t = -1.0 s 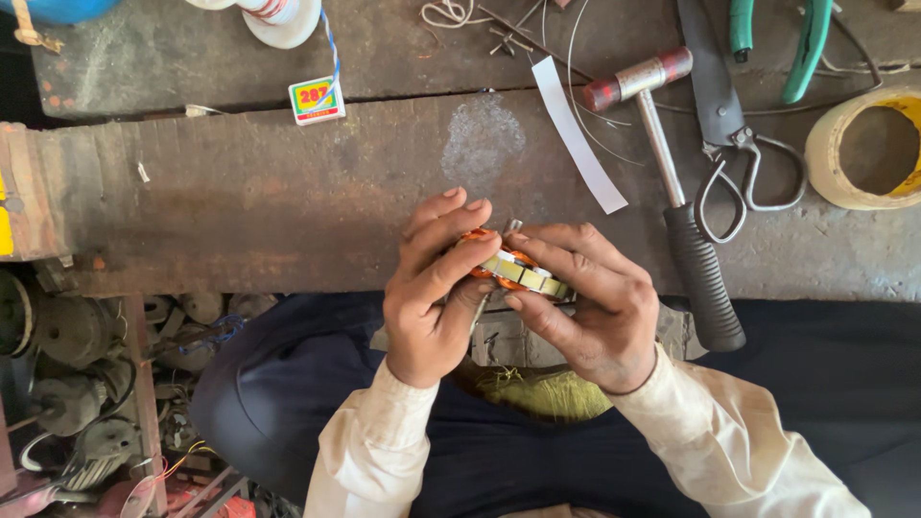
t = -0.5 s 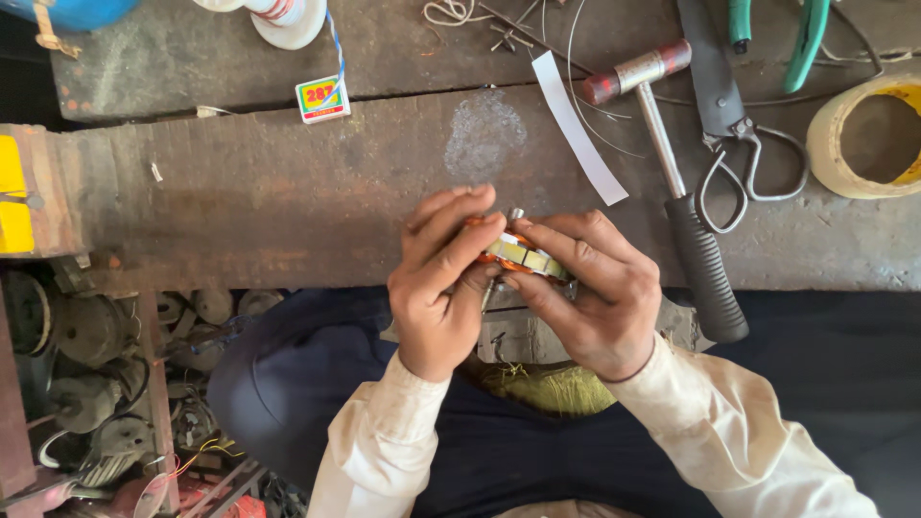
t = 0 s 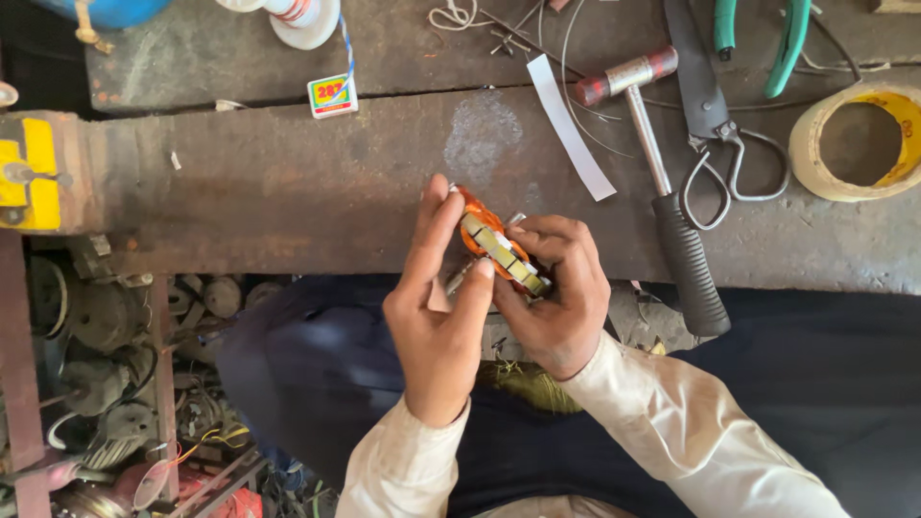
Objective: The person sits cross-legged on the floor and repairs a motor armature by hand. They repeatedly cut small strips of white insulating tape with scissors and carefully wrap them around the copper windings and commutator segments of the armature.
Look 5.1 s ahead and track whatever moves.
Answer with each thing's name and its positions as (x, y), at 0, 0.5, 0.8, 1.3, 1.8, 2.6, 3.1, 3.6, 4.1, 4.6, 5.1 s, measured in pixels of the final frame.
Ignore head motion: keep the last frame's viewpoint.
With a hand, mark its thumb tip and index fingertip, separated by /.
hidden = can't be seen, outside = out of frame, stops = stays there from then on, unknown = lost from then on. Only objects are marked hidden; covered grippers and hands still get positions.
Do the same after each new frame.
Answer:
copper-wound motor armature with shaft: (498, 248) (502, 252) (510, 251) (508, 251) (511, 253) (506, 248) (506, 243) (504, 240) (510, 231) (522, 234) (526, 224)
left hand: (484, 267)/(454, 199) (491, 269)/(464, 201) (498, 264)/(475, 201) (501, 275)/(472, 201) (501, 276)/(473, 204) (512, 286)/(465, 228) (524, 295)/(476, 232) (516, 290)/(474, 230) (526, 282)/(484, 223) (538, 273)/(500, 212) (562, 261)/(525, 196)
right hand: (489, 268)/(520, 236) (493, 269)/(525, 246) (500, 268)/(533, 246) (501, 271)/(530, 246) (506, 273)/(530, 247) (507, 285)/(546, 266) (518, 289)/(549, 270) (515, 290)/(548, 274) (523, 282)/(555, 265) (520, 270)/(576, 234) (549, 262)/(574, 220)

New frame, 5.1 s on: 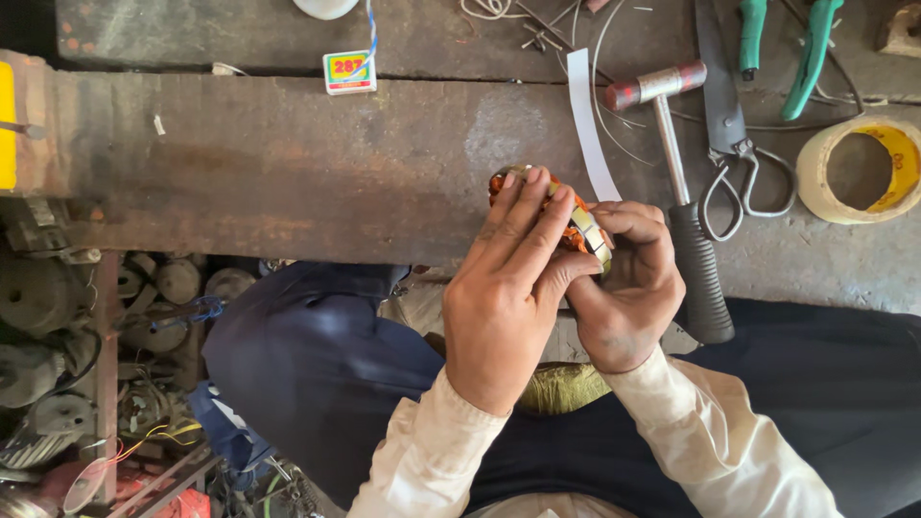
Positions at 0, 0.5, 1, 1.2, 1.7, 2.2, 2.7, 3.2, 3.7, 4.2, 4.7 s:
copper-wound motor armature with shaft: (555, 219) (557, 218) (553, 217) (550, 218) (555, 240) (554, 248) (561, 235) (540, 250) (585, 319) (614, 300) (596, 280)
left hand: (594, 259)/(566, 190) (598, 258)/(563, 191) (594, 254)/(555, 186) (593, 254)/(554, 186) (601, 280)/(590, 249) (582, 273)/(572, 260) (570, 257)/(544, 229) (564, 273)/(551, 229) (602, 352)/(581, 300) (654, 335)/(662, 287) (629, 301)/(622, 249)
right hand: (569, 260)/(603, 218) (566, 259)/(596, 215) (567, 263)/(595, 217) (568, 265)/(591, 222) (590, 280)/(610, 238) (576, 280)/(590, 239) (565, 262)/(582, 198) (547, 263)/(559, 208) (580, 328)/(620, 268) (618, 330)/(629, 237) (607, 290)/(612, 230)

